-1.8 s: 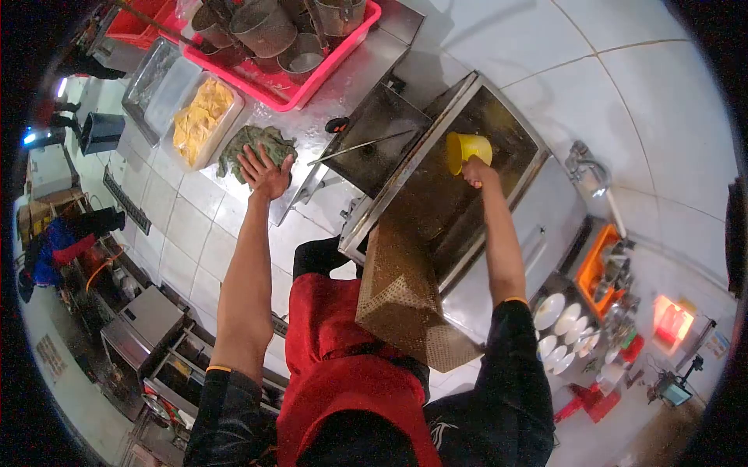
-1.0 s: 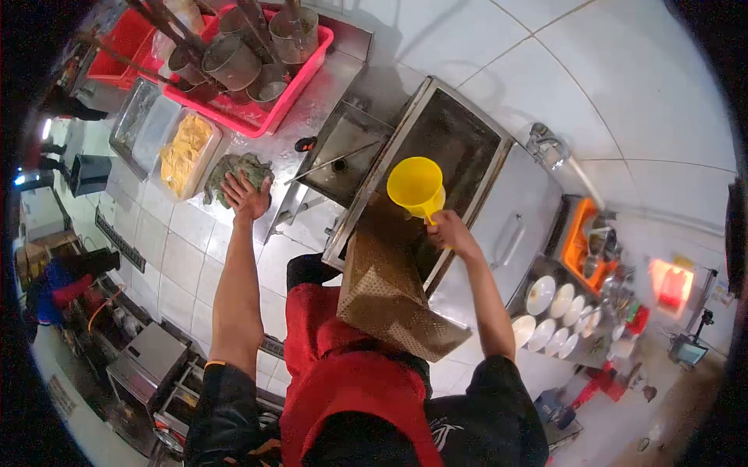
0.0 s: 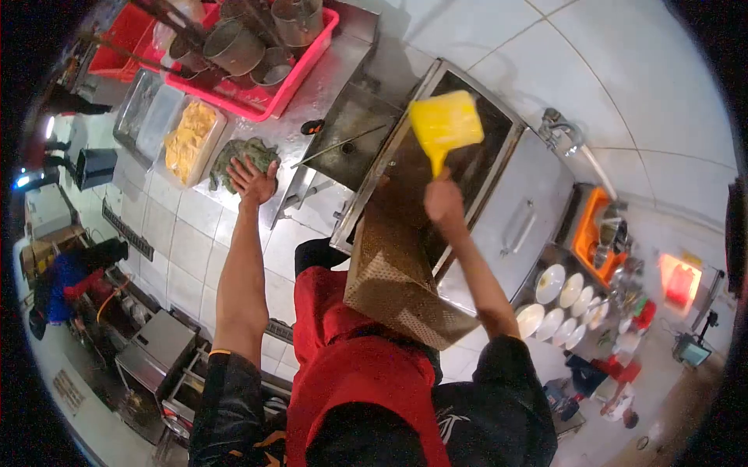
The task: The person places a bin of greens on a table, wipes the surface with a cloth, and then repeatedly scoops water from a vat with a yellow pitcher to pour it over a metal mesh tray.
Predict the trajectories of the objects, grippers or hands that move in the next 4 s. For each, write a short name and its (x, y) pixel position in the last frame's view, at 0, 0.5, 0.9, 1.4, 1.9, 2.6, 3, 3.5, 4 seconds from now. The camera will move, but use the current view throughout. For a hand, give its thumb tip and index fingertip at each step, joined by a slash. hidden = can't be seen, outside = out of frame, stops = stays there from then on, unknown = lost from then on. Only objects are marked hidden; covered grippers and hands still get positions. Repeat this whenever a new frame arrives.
yellow plastic pitcher: (445, 124) (442, 158) (434, 161) (421, 180) (409, 132) (459, 139) (444, 151) (430, 170) (428, 178)
right hand: (431, 184)/(439, 177) (437, 179)/(437, 175) (431, 187)/(433, 188) (444, 208)/(443, 214) (401, 191)/(408, 187) (456, 180)/(460, 174) (457, 168)/(459, 168) (455, 179)/(455, 181) (454, 188)/(455, 187)

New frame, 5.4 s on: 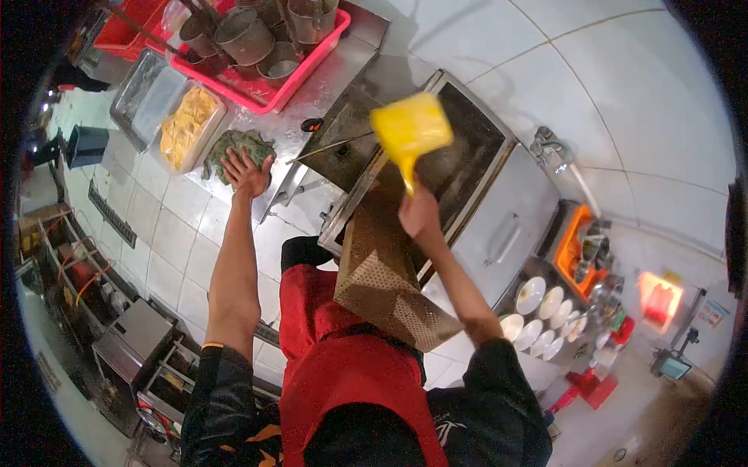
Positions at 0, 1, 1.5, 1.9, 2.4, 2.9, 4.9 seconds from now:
yellow plastic pitcher: (411, 128) (456, 133) (459, 139) (468, 157) (451, 149) (375, 141) (421, 180)
left hand: (270, 158)/(239, 147) (261, 165)/(242, 143) (265, 157)/(252, 139) unknown
right hand: (407, 192)/(411, 175) (465, 158)/(458, 158) (464, 166)/(454, 169) (469, 175)/(458, 182) (443, 198)/(444, 204) (393, 203)/(390, 193) (434, 195)/(437, 196)

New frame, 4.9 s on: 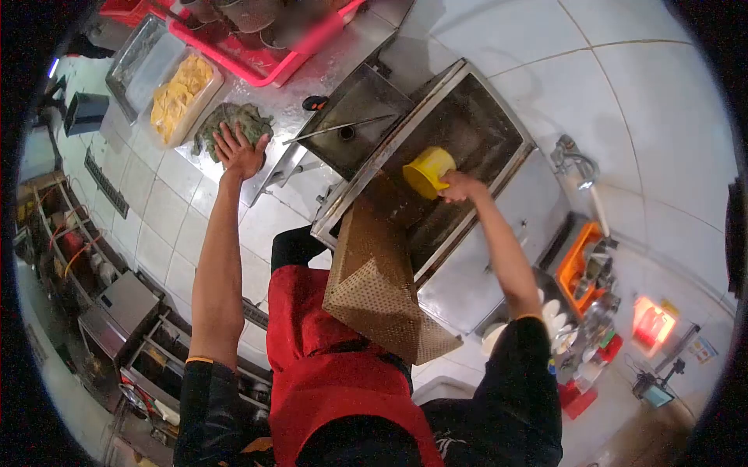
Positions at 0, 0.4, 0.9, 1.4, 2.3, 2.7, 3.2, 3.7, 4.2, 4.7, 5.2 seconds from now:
yellow plastic pitcher: (429, 173) (418, 196) (394, 131) (465, 117) (417, 187) (423, 193) (366, 136) (351, 130) (503, 318) (488, 338) (506, 323)
perforated metal mesh tray: (375, 280) (375, 280) (375, 280) (375, 280) (375, 280) (375, 280) (375, 280) (375, 280) (375, 280) (390, 278) (414, 253)
right hand: (442, 192)/(445, 192) (464, 223)/(456, 223) (391, 205)/(390, 180) (454, 188)/(459, 160) (440, 208)/(435, 194) (472, 226)/(462, 212) (390, 206)/(383, 177) (386, 225)/(379, 188) (471, 387)/(474, 367) (454, 390)/(453, 373) (469, 377)/(467, 357)

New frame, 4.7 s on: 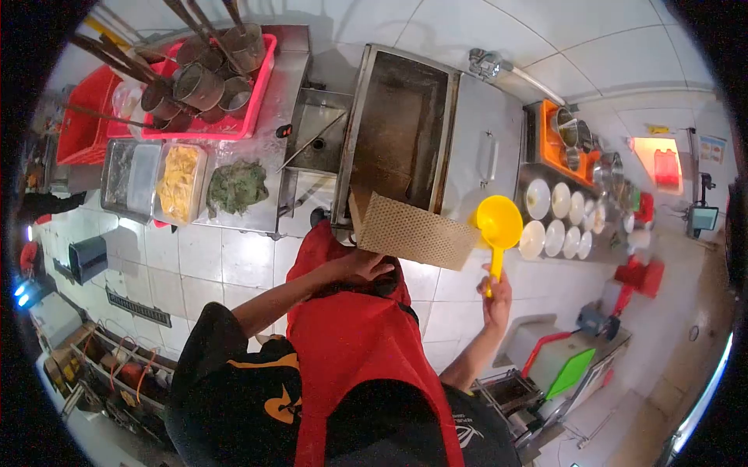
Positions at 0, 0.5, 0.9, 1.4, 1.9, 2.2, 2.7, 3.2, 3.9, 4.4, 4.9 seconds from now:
yellow plastic pitcher: (498, 223) (506, 207) (510, 195) (491, 124) (424, 107) (425, 100) (403, 143) (412, 119) (329, 98) (515, 153) (537, 226)
perforated metal mesh tray: (409, 229) (425, 202) (443, 164) (427, 179) (424, 193) (416, 230) (424, 189) (432, 213) (405, 204) (420, 192) (435, 130)
left hand: (391, 270)/(395, 246) (413, 240)/(412, 225) (424, 204)/(422, 195) (419, 218)/(420, 212) (419, 217)/(415, 210) (408, 233)/(404, 226) (406, 228)/(408, 226) (409, 240)/(410, 230) (380, 240)/(379, 233) (407, 226)/(407, 224) (430, 175)/(436, 176)
right hand: (497, 276)/(491, 266) (504, 261)/(495, 250) (508, 246)/(500, 237) (501, 175)/(496, 161) (418, 128)/(419, 124) (421, 118)/(423, 118) (419, 161)/(425, 167) (448, 149)/(447, 143) (369, 147)/(372, 147) (535, 199)/(525, 195) (540, 268)/(532, 260)

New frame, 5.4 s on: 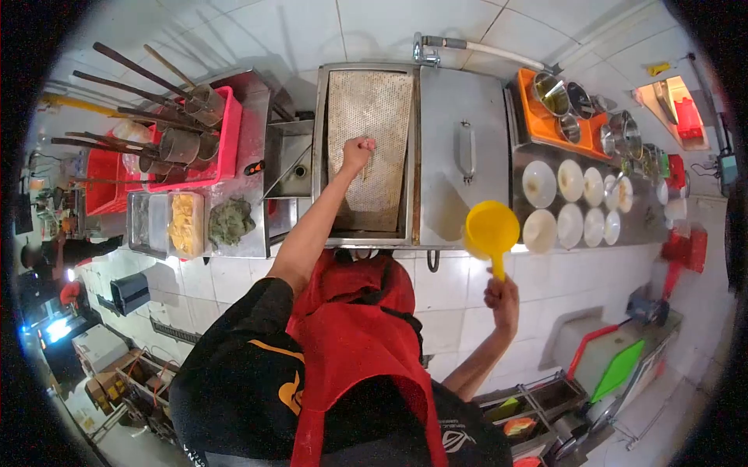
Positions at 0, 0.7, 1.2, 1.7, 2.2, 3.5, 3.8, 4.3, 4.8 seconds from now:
yellow plastic pitcher: (491, 231) (465, 224) (406, 171) (345, 168) (407, 204) (525, 215) (493, 214) (469, 224) (456, 206)
perforated metal mesh tray: (369, 140) (370, 134) (364, 155) (370, 145) stops
left hand: (365, 144)/(374, 144) (365, 143)/(371, 147) (364, 154)/(362, 150) (323, 218)/(329, 211) (427, 104)/(426, 98) (413, 255)/(402, 253) (365, 260)/(365, 255) (366, 315)/(368, 312) (359, 263)/(362, 261)
right hand: (503, 276)/(490, 272) (482, 266)/(468, 267) (412, 220)/(405, 221) (353, 194)/(352, 208) (429, 243)/(429, 258) (520, 263)/(512, 268) (499, 258)/(496, 268) (475, 269)/(472, 276) (468, 255)/(461, 260)

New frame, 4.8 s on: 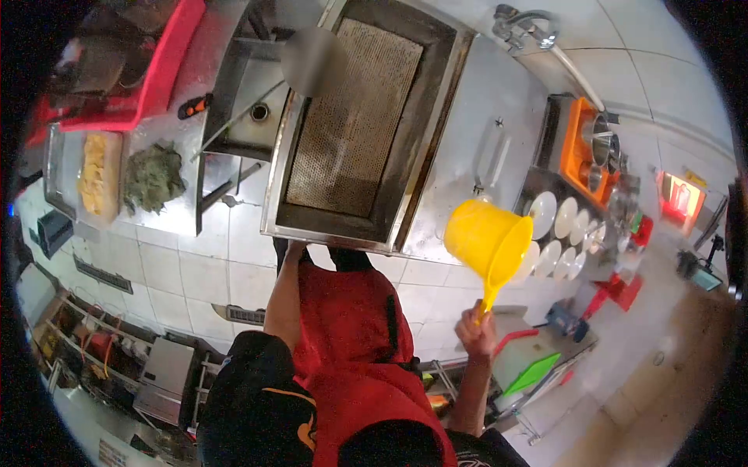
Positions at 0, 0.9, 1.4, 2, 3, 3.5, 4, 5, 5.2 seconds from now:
yellow plastic pitcher: (489, 242) (541, 252) (540, 287) (555, 310) (585, 320) (528, 288) (519, 232) (485, 242) (481, 263)
green cloth: (153, 177) (152, 167) (332, 136) (516, 145) (463, 110) (435, 70) (472, 57) (450, 58) (450, 58)
flat steel lid with handle: (489, 154) (489, 154) (489, 154) (496, 141) (440, 124) (418, 66) (447, 59) (432, 62) (432, 62)
left hand: (308, 235)/(312, 233) (152, 188)/(132, 175) (423, 210)/(386, 163) (554, 179)/(550, 155) (515, 128)/(510, 93) (477, 72)/(481, 53) (506, 63)/(519, 50) (271, 324)/(268, 316) (253, 330)/(254, 327)
right hand: (490, 315)/(477, 314) (491, 327)/(485, 335) (498, 321)/(483, 332) (524, 334)/(510, 343) (557, 360)/(542, 357) (509, 332)/(493, 332) (486, 262)/(490, 261) (488, 272)/(471, 278) (480, 293)/(468, 296)

